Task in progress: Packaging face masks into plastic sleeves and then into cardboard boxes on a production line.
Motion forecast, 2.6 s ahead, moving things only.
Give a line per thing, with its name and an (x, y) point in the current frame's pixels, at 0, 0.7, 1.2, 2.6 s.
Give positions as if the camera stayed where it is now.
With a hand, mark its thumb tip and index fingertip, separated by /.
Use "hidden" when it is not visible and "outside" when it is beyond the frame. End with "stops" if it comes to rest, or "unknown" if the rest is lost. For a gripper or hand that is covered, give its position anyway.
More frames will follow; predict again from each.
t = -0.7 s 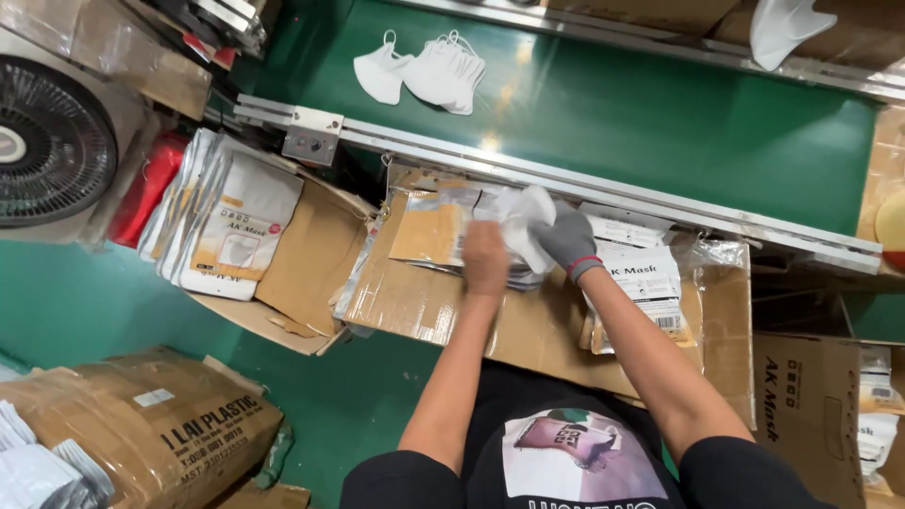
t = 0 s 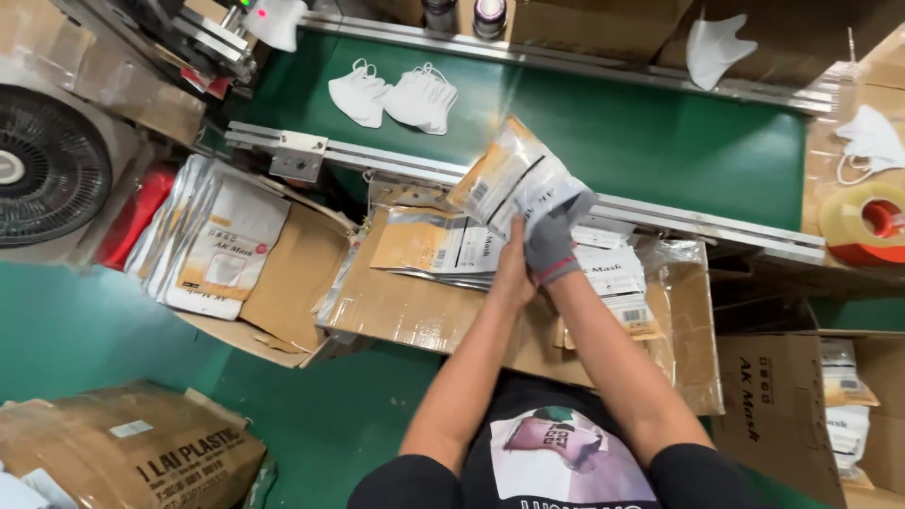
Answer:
white and orange AK Mask plastic sleeve: (518, 184) (526, 248) (493, 230) (624, 259)
left hand: (520, 222)/(538, 236) (511, 206)/(509, 205) (472, 180)/(471, 188) (531, 222)/(535, 209)
right hand: (537, 210)/(542, 194) (525, 231)/(534, 231) (546, 291)/(545, 288) (640, 307)/(648, 284)

